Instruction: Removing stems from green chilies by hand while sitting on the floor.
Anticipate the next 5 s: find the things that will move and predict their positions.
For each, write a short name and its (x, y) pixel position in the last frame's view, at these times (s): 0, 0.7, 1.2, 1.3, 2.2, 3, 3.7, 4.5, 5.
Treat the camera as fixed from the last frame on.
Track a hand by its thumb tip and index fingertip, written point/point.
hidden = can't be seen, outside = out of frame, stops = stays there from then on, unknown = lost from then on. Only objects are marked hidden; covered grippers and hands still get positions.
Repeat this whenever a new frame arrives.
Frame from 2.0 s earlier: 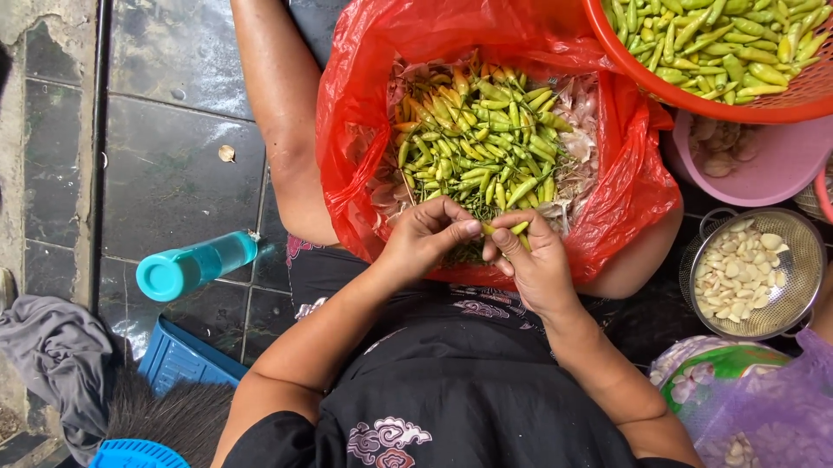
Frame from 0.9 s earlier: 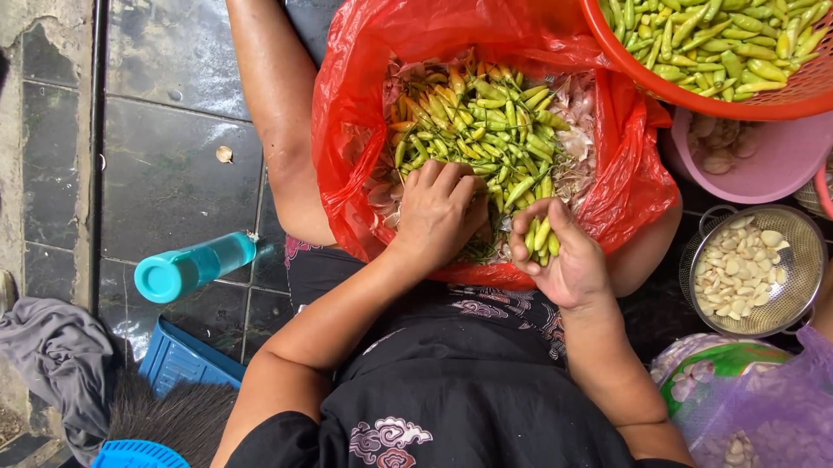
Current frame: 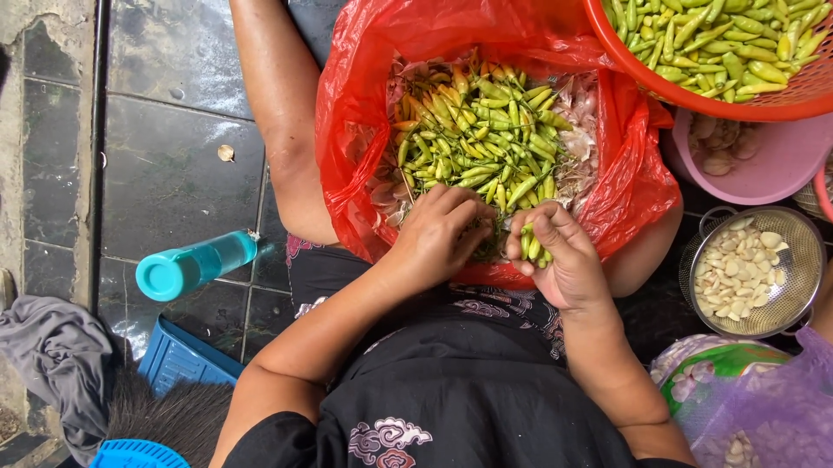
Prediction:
handful of green chilies: (534, 246) (556, 239) (533, 245) (533, 246) (569, 250) (523, 258) (586, 231) (526, 246) (521, 257)
left hand: (492, 229)/(487, 219) (524, 195)/(515, 181) (489, 225)/(488, 218) (485, 226)/(485, 222) (502, 192)/(510, 191) (497, 242)/(490, 239) (509, 210)/(505, 212) (512, 231)/(550, 196) (511, 249)/(540, 223)
right hand: (541, 215)/(530, 220) (561, 213)/(559, 205) (505, 233)/(508, 227) (505, 235)/(508, 229) (572, 218)/(569, 205) (523, 229)/(517, 229) (606, 206)/(595, 197) (551, 208)/(514, 224) (526, 204)/(505, 212)

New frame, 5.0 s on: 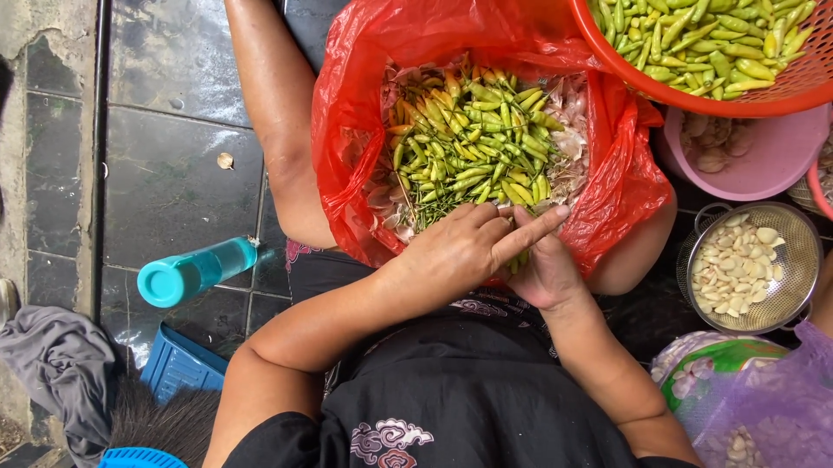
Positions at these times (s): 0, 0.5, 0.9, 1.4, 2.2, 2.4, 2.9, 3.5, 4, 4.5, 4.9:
handful of green chilies: (517, 259) (615, 175) hidden hidden hidden hidden hidden hidden hidden hidden hidden
handful of green chilies: hidden hidden hidden hidden (494, 235) (492, 241) (535, 229) (522, 239) (510, 247) (555, 212) (540, 212)
left hand: (505, 251)/(531, 224) (448, 219)/(438, 215) (459, 216)/(436, 224) (508, 195)/(504, 193) (486, 235)/(479, 235) (481, 242)/(474, 241) (483, 205)/(472, 201) (493, 242)/(485, 234) (484, 241)/(482, 239) (460, 235)/(470, 222) (467, 232)/(469, 223)
right hand: (521, 207)/(500, 215) (642, 133)/(621, 137) (804, 70)/(772, 31) (560, 202)/(568, 170) (499, 235)/(495, 230) (500, 239)/(494, 235) (541, 220)/(535, 212) (491, 243)/(499, 236) (489, 248)/(495, 240) (537, 202)/(522, 199) (514, 200)/(518, 193)

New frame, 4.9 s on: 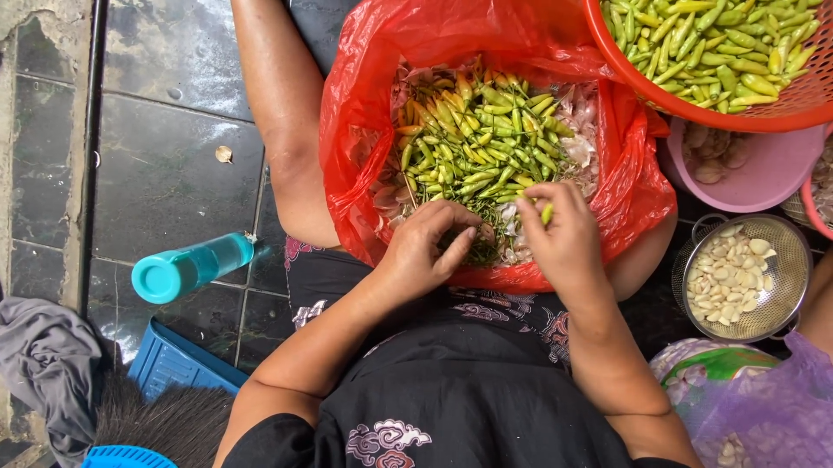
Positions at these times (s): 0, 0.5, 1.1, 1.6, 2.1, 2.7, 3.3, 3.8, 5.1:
handful of green chilies: (547, 213) (520, 231) (561, 216) (585, 215) (530, 227) (553, 228) (594, 230) (530, 230) (610, 224)
left hand: (474, 233)/(476, 223) (501, 247)/(496, 243) (491, 243)/(494, 234) (525, 213)/(522, 209) (502, 231)/(495, 223) (499, 237)/(493, 226) (528, 206)/(531, 195) (509, 241)/(503, 223) (523, 210)/(539, 198)
right hand: (521, 201)/(525, 194) (522, 226)/(523, 223) (580, 199)/(568, 203) (612, 200)/(599, 188) (515, 226)/(515, 216) (563, 198)/(551, 200) (604, 203)/(604, 197) (518, 226)/(513, 215) (636, 211)/(613, 191)

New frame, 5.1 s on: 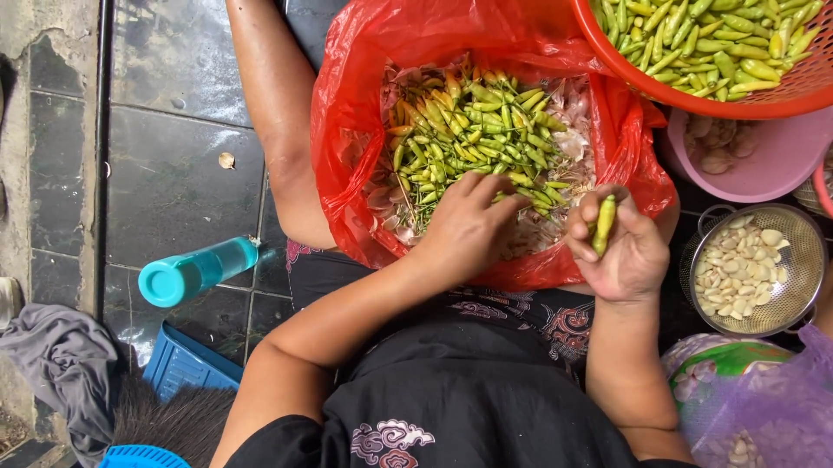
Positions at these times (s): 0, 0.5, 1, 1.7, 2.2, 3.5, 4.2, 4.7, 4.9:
handful of green chilies: (603, 224) (602, 225) (550, 233) (583, 217) (605, 206) (574, 231) (598, 224) (590, 229) (558, 226)
left hand: (514, 211)/(529, 199) (530, 194)/(526, 190) (504, 232)/(499, 230) (537, 201)/(537, 202) (550, 206)/(542, 201) (486, 236)/(490, 234) (543, 200)/(537, 199) (542, 205)/(537, 205) (525, 207)/(517, 207)
right hand: (628, 209)/(604, 190) (590, 205)/(588, 189) (539, 218)/(532, 216) (552, 191)/(557, 180) (582, 191)/(580, 183) (577, 196)/(574, 200) (609, 193)/(601, 189) (594, 201)/(590, 195) (529, 228)/(541, 205)

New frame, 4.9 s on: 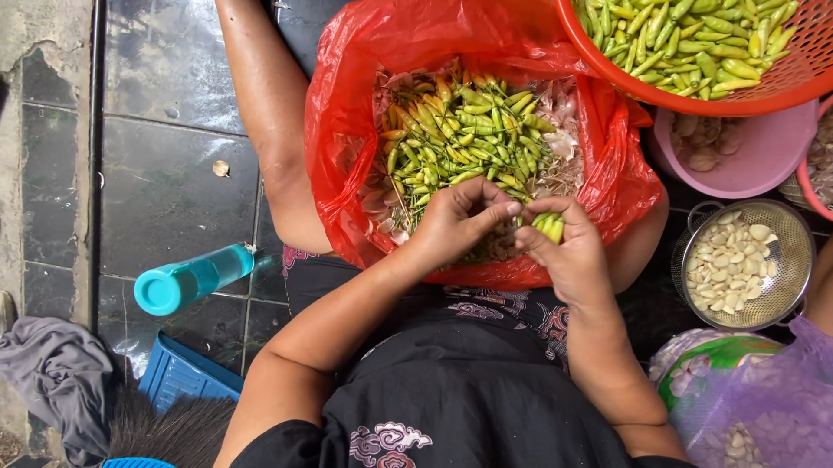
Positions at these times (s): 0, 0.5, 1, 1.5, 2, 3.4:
handful of green chilies: (549, 227) (547, 233) (591, 231) (549, 229) (537, 240) (541, 238)
left hand: (516, 209)/(508, 209) (498, 217)/(498, 226) (522, 199)/(519, 199) (508, 229)/(506, 219) (503, 232)/(501, 235) (479, 243)/(473, 232)
right hand: (521, 229)/(532, 207) (526, 218)/(523, 212) (595, 211)/(595, 203) (527, 222)/(527, 213) (541, 210)/(528, 215) (552, 205)/(538, 215)

